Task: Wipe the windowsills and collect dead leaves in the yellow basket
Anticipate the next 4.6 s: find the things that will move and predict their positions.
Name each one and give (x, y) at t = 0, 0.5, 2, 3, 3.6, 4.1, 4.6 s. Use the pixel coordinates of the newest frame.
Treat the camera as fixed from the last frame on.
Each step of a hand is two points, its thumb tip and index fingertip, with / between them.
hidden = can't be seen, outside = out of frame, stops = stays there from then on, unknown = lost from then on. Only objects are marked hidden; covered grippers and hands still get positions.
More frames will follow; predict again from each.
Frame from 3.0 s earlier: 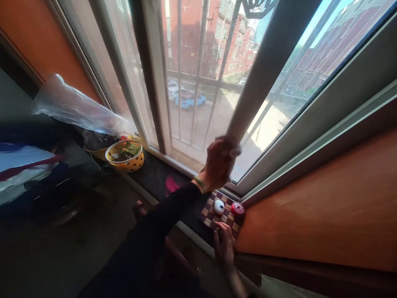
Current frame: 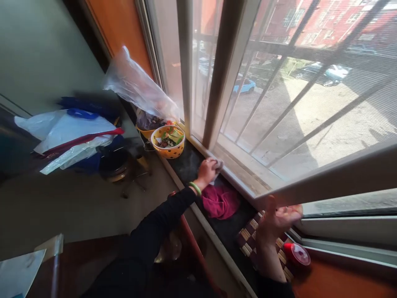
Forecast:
beige cleaning cloth: (216, 166) (197, 173) (195, 170) (195, 170) (197, 172) (194, 177) (194, 167)
magenta cleaning cloth: (220, 201) (210, 196) (226, 178) (251, 212) (212, 174) (197, 166) (207, 169)
left hand: (212, 166)/(217, 163) (190, 170)/(189, 167) (223, 176)/(224, 171) (250, 206)/(252, 203) (196, 177)/(199, 172) (179, 167)/(176, 163) (166, 150)/(160, 149)
right hand: (267, 203)/(295, 203) (218, 198)/(216, 192) (254, 202)/(261, 197) (255, 212)/(267, 205) (215, 181)/(210, 175) (196, 178)/(197, 170) (194, 171)/(196, 162)

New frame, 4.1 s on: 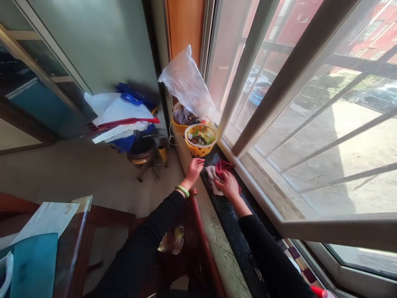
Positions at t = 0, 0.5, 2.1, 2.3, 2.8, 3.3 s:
yellow perforated basket: (200, 139) (200, 139) (195, 147) (194, 147) (181, 150) (175, 151)
beige cleaning cloth: (214, 179) (216, 169) (218, 118) (216, 103) (217, 125) (213, 149)
magenta cleaning cloth: (225, 169) (234, 175) (245, 111) (252, 104) (242, 115) (226, 145)
left hand: (204, 165)/(202, 161) (195, 145)/(190, 143) (190, 156)/(186, 153) (189, 157)/(185, 154) (178, 161)/(173, 156) (170, 164)/(166, 159)
right hand: (216, 180)/(218, 172) (216, 173)/(220, 164) (226, 104)/(226, 100) (230, 94)/(230, 82) (228, 100)/(225, 97) (208, 140)/(210, 136)

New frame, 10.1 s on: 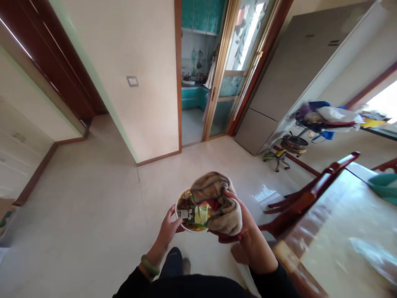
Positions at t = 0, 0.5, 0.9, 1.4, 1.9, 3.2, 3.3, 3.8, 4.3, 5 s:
yellow perforated basket: (193, 211) (199, 141) (202, 120) (196, 106) (188, 98) (206, 90) (207, 91) (209, 93) stops
beige cleaning cloth: hidden (213, 125) (212, 106) (203, 90) (192, 82) (208, 91) (209, 92) (210, 93) stops
magenta cleaning cloth: hidden (213, 135) (214, 110) (205, 93) (195, 85) (210, 91) (210, 92) (212, 93) stops
left hand: (185, 219)/(180, 206) (194, 142)/(191, 140) (199, 120)/(196, 120) (194, 106)/(190, 107) (187, 99)/(184, 99) (205, 89)/(204, 90) (205, 90)/(205, 91) (208, 91)/(208, 93) (212, 92)/(211, 94) (211, 92)/(211, 94)

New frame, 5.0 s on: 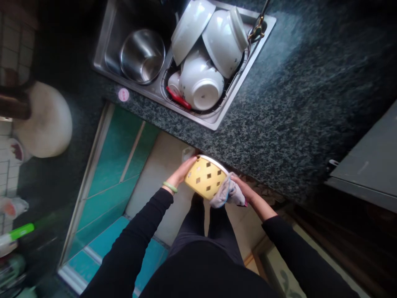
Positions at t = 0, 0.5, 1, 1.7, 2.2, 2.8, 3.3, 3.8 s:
yellow perforated basket: (206, 178) (209, 177) (208, 176) (212, 176) (212, 175) (210, 177) (207, 190) (208, 194)
beige cleaning cloth: (228, 192) (233, 193) (231, 192) (236, 192) (235, 192) (235, 192) (235, 197) (233, 202)
left hand: (197, 157)/(201, 159) (188, 165)/(198, 167) (188, 171)/(197, 169) (188, 172)/(200, 170) (185, 172)/(200, 172) (187, 170)/(200, 166) (191, 171)/(200, 172) (207, 187)/(217, 175)

